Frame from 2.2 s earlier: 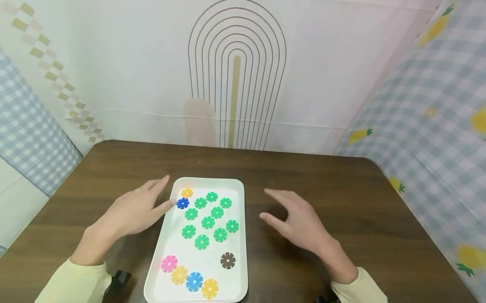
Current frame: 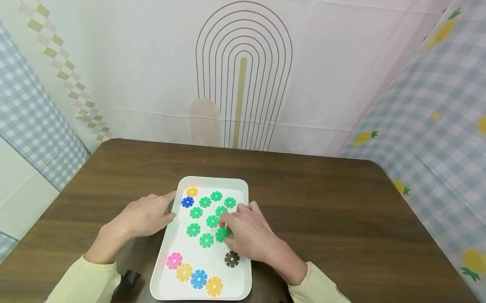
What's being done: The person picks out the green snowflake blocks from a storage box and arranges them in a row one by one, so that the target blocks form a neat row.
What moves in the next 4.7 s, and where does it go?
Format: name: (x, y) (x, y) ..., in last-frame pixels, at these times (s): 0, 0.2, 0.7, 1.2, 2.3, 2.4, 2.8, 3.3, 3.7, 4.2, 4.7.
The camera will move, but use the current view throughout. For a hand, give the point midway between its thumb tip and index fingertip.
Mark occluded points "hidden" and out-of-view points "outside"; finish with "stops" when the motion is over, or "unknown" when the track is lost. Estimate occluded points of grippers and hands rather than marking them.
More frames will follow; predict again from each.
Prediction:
green snowflake block: (222, 235) (220, 236) (218, 236) (229, 219) (257, 214) (256, 215) (256, 216) stops
right hand: (225, 232) (224, 234) (222, 234) (233, 219) (263, 212) (262, 213) (261, 214) (262, 214) (256, 210) (240, 220) (237, 223)

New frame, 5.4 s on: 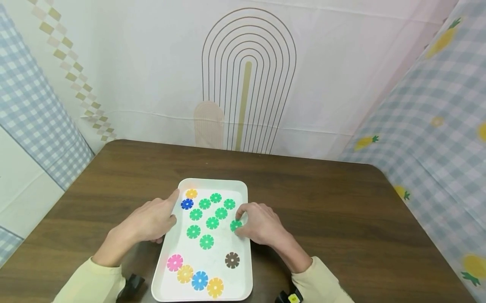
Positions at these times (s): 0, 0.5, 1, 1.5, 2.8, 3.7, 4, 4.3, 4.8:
green snowflake block: (236, 226) (236, 225) (233, 226) (231, 226) (246, 209) (269, 216) (269, 218) stops
right hand: (239, 227) (238, 224) (235, 225) (233, 227) (249, 209) (273, 214) (274, 217) stops

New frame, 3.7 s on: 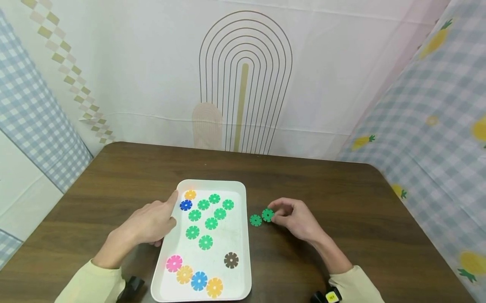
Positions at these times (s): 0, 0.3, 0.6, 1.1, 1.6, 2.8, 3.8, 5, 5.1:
right hand: (272, 214) (272, 217) (272, 218) (273, 218) (274, 219) (227, 220) (210, 239) stops

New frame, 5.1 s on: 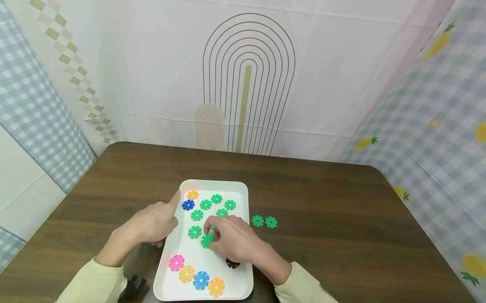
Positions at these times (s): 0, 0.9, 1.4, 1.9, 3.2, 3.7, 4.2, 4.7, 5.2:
green snowflake block: (207, 241) (206, 239) (213, 224) (227, 218) (279, 215) (284, 217) (285, 220) stops
right hand: (209, 241) (210, 236) (218, 224) (232, 218) (283, 215) (289, 216) (290, 219) stops

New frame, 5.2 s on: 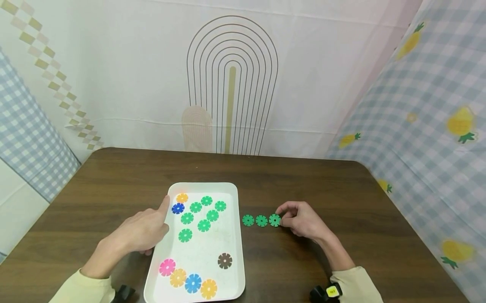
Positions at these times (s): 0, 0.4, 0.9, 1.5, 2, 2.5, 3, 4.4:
right hand: (280, 218) (280, 215) (256, 206) (217, 212) (197, 220) (190, 227) (187, 234) (190, 235)

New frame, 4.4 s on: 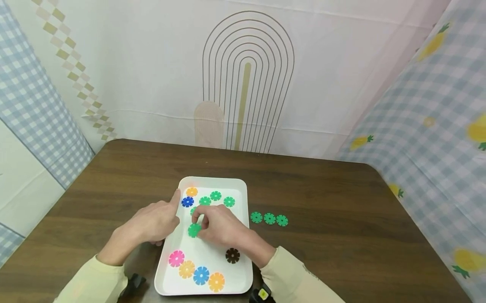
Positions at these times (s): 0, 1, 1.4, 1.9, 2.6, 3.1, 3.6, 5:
green snowflake block: (194, 230) (206, 220) (221, 213) (238, 211) (278, 210) (290, 214) (296, 217) (295, 221)
right hand: (199, 229) (210, 221) (225, 212) (243, 211) (282, 210) (295, 213) (300, 216) (299, 218)

